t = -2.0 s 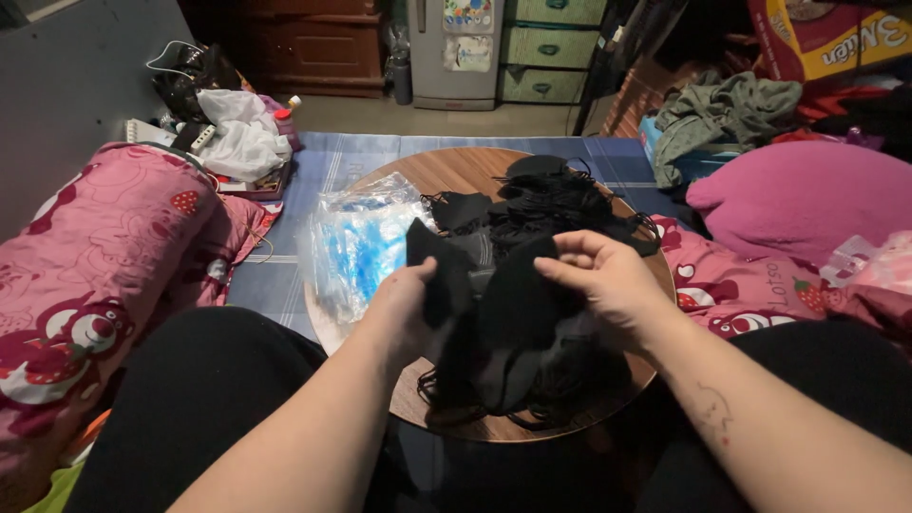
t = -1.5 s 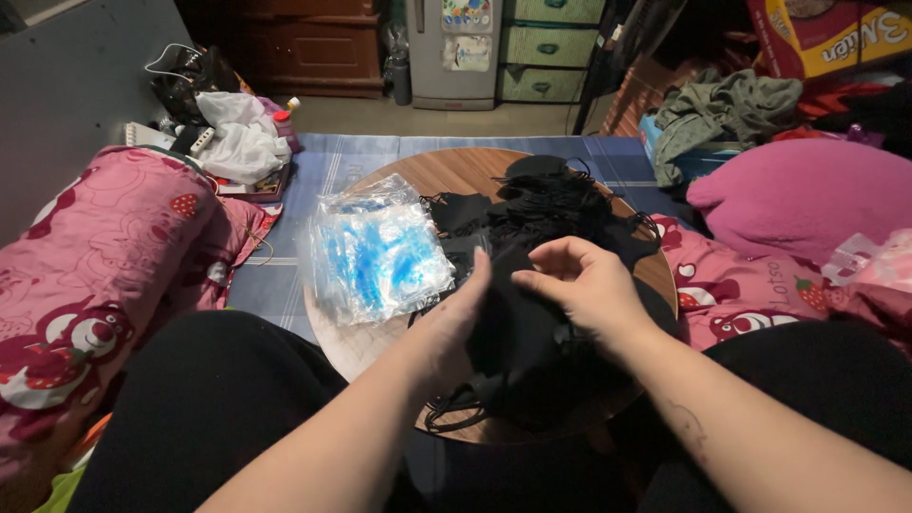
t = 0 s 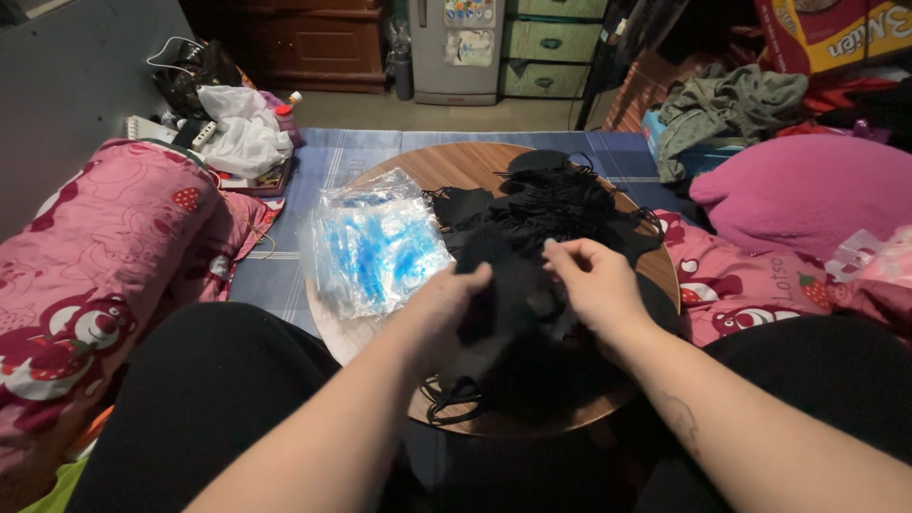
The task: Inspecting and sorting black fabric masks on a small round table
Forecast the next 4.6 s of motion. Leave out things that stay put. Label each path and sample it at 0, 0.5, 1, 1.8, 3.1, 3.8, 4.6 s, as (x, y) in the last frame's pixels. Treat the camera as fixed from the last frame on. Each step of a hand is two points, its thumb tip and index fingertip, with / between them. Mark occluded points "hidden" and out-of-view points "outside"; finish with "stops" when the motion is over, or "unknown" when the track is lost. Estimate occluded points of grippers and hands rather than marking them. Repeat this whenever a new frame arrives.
stack of black fabric masks: (499, 292) (412, 242) (415, 245) (459, 269) (517, 315) (421, 246) (422, 252)
black fabric mask: hidden (489, 330) (489, 330) (515, 305) (522, 315) hidden hidden
left hand: (492, 260)/(493, 261) (392, 220)/(387, 230) (397, 223)/(394, 231) (464, 250)/(462, 248) (527, 283)/(528, 283) (400, 222)/(397, 221) (400, 227)/(396, 232)
right hand: (539, 252)/(544, 258) (503, 351)/(522, 317) (508, 350)/(524, 318) (524, 255)/(529, 241) (522, 275)/(539, 268) (508, 338)/(522, 317) (508, 347)/(526, 313)

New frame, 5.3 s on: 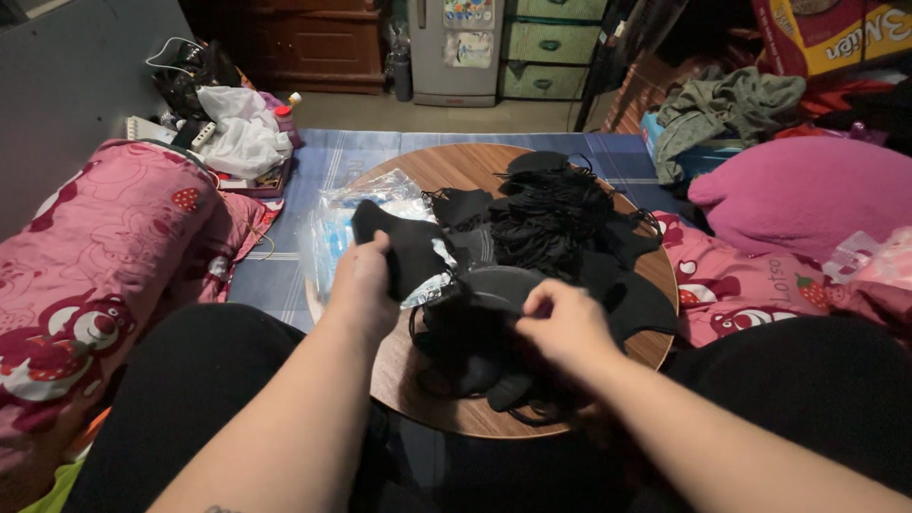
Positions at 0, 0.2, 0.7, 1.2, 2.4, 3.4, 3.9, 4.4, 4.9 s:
stack of black fabric masks: (402, 248) (377, 244) (477, 279) (510, 319) (427, 249) (415, 252) (449, 262) (502, 323) (517, 319)
black fabric mask: (477, 325) (502, 280) (508, 313) (518, 317) hidden hidden hidden hidden hidden
black fabric mask: hidden (482, 325) (482, 325) (482, 325) (482, 325) (490, 306) (514, 300) (526, 313) (525, 316)
left hand: (378, 221)/(374, 227) (359, 230)/(364, 228) (493, 268)/(487, 263) (477, 251)/(505, 291) (406, 226)/(409, 230) (386, 223)/(383, 239) (438, 230)/(435, 237) (521, 293)/(526, 295) (508, 272)/(512, 289)
right hand: (521, 327)/(529, 314) (537, 268)/(553, 256) (522, 271)/(528, 263) (521, 278)/(535, 268) (515, 324)/(534, 303) (525, 316)/(529, 307) (534, 247)/(538, 235) (516, 270)/(531, 262) (515, 276)/(530, 267)

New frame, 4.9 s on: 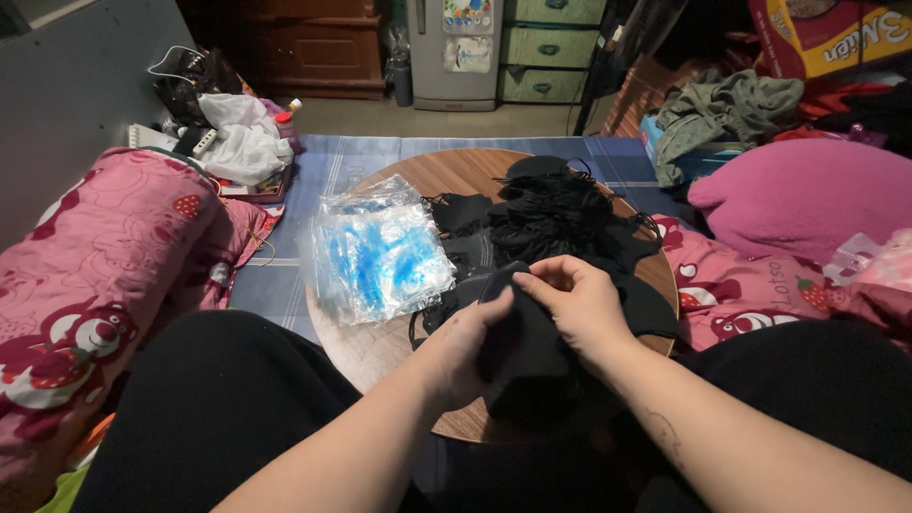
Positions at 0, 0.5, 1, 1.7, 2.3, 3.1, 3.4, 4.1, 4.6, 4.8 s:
stack of black fabric masks: (517, 325) (517, 321) (470, 274) (425, 268) (419, 268) (476, 296) (490, 324) (515, 323) (494, 299) (485, 282)
left hand: (507, 278)/(512, 294) (501, 290)/(508, 292) (445, 240)/(443, 260) (403, 235)/(409, 258) (397, 235)/(400, 259) (492, 278)/(484, 278) (496, 260)/(505, 287) (519, 287)/(516, 291) (480, 257)/(477, 270) (463, 245)/(463, 262)
right hand: (515, 281)/(530, 272) (515, 277)/(529, 283) (536, 253)/(535, 275) (529, 326)/(548, 302) (534, 312)/(545, 303) (518, 267)/(528, 254) (522, 276)/(536, 264) (518, 284)/(534, 273) (516, 271)/(520, 287) (522, 260)/(523, 281)

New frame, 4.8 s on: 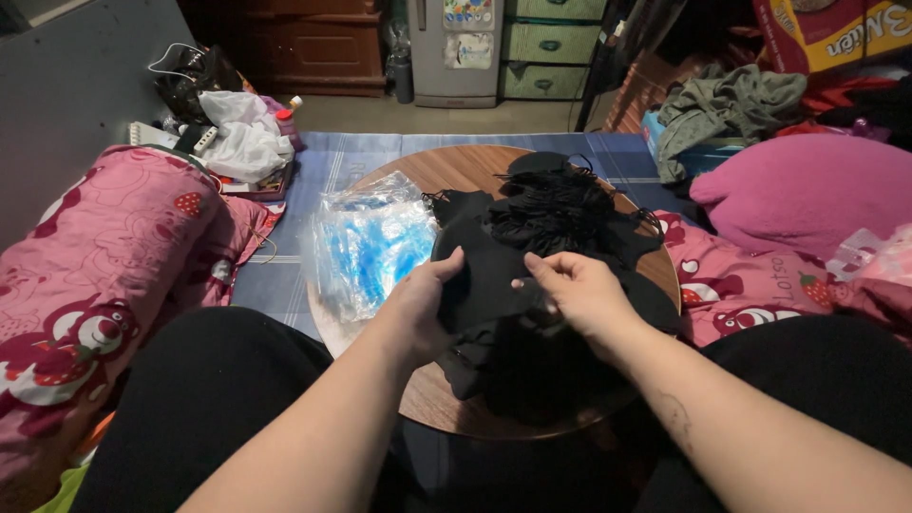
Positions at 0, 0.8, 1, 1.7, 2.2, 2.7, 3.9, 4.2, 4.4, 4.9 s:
stack of black fabric masks: (484, 278) (439, 269) (439, 270) (401, 262) (475, 299) (496, 321) (483, 284) (467, 268) (426, 253) (438, 268)
black fabric mask: hidden (504, 315) (504, 315) (537, 265) (507, 299) (525, 309) hidden hidden hidden hidden
left hand: (462, 240)/(462, 259) (427, 232)/(419, 252) (425, 235)/(416, 256) (380, 224)/(386, 246) (489, 264)/(485, 275) (497, 270)/(509, 293) (467, 254)/(464, 255) (444, 231)/(455, 240) (403, 227)/(418, 240) (421, 237)/(416, 255)
right hand: (522, 256)/(524, 277) (529, 322)/(551, 292) (530, 322)/(553, 292) (558, 247)/(580, 240) (523, 260)/(530, 241) (515, 275)/(523, 252) (520, 270)/(529, 278) (536, 243)/(534, 252) (534, 267)/(546, 269) (536, 320)/(558, 293)

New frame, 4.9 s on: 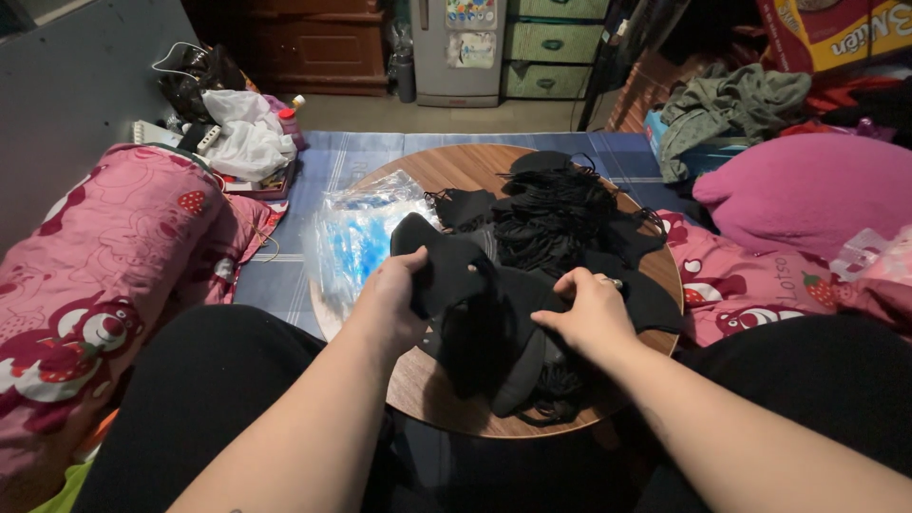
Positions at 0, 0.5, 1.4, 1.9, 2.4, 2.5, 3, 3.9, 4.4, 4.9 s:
stack of black fabric masks: (442, 268) (420, 269) (484, 305) (507, 323) (518, 319) (518, 320) (518, 319) (441, 262) (427, 264) (406, 261)
left hand: (425, 237)/(420, 254) (409, 242)/(402, 255) (516, 289)/(503, 291) (493, 243)/(508, 290) (543, 282)/(527, 289) (540, 288)/(527, 292) (523, 284)/(519, 291) (421, 230)/(422, 238) (401, 230)/(402, 247) (383, 235)/(383, 251)
right hand: (539, 320)/(561, 293) (535, 286)/(554, 272) (525, 270)/(536, 257) (522, 276)/(531, 267) (520, 272)/(534, 269) (517, 274)/(532, 270) (518, 273)/(534, 270) (540, 297)/(557, 286) (539, 349)/(559, 319) (538, 302)/(555, 296)

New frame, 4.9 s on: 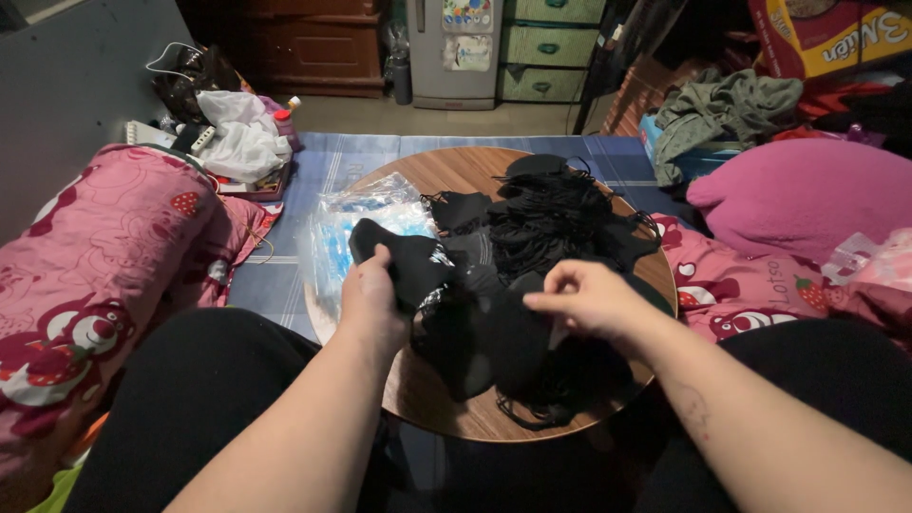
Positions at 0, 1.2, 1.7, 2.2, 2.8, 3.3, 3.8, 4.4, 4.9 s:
stack of black fabric masks: (402, 262) (459, 280) (483, 296) (479, 297) (490, 326) (514, 316) (491, 278) (433, 275) (443, 281)
black fabric mask: (513, 331) (498, 294) (523, 320) (535, 290) (518, 312) (520, 316) hidden hidden hidden
left hand: (379, 237)/(379, 253) (461, 249)/(457, 257) (501, 269)/(492, 277) (498, 264)/(486, 270) (470, 256)/(526, 294) (521, 286)/(514, 285) (462, 249)/(469, 266) (403, 253)/(415, 265) (414, 256)/(421, 274)
right hand: (534, 304)/(551, 298) (496, 288)/(511, 315) (515, 288)/(529, 273) (552, 239)/(558, 242) (520, 274)/(530, 270) (515, 278)/(527, 274) (545, 244)/(548, 271) (543, 325)/(567, 297) (542, 322)/(564, 297)

